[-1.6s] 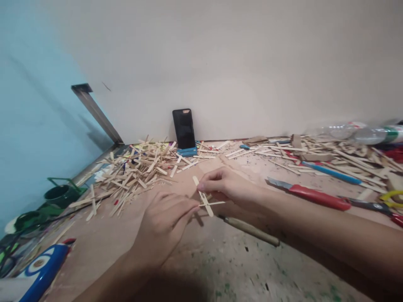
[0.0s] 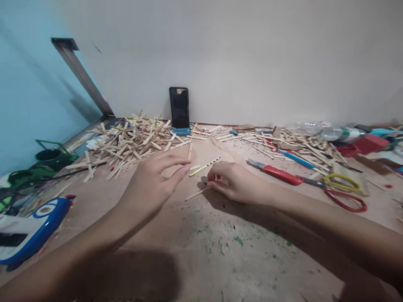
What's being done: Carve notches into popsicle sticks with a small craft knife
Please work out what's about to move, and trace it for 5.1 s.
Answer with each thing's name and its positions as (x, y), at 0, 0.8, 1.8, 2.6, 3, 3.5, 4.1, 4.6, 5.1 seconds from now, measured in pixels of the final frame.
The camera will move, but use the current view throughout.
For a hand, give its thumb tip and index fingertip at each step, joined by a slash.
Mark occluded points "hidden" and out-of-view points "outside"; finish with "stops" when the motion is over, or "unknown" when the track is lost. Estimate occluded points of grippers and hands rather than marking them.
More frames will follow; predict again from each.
wooden-handled craft knife: (222, 189) (212, 145) hidden (196, 161) (196, 162) (201, 163) (193, 164) (201, 167) (199, 167)
plain popsicle stick: (198, 194) (197, 189) (190, 178) stops
left hand: (188, 166)/(189, 167) (180, 191)/(186, 197) (176, 184)/(184, 194) (179, 187)/(181, 199) (180, 186)/(182, 196) (180, 190)/(182, 200) (182, 188)/(183, 201) (181, 193)/(182, 200) (183, 191)/(183, 199)
right hand: (203, 190)/(208, 184) (202, 149)/(212, 155) unknown

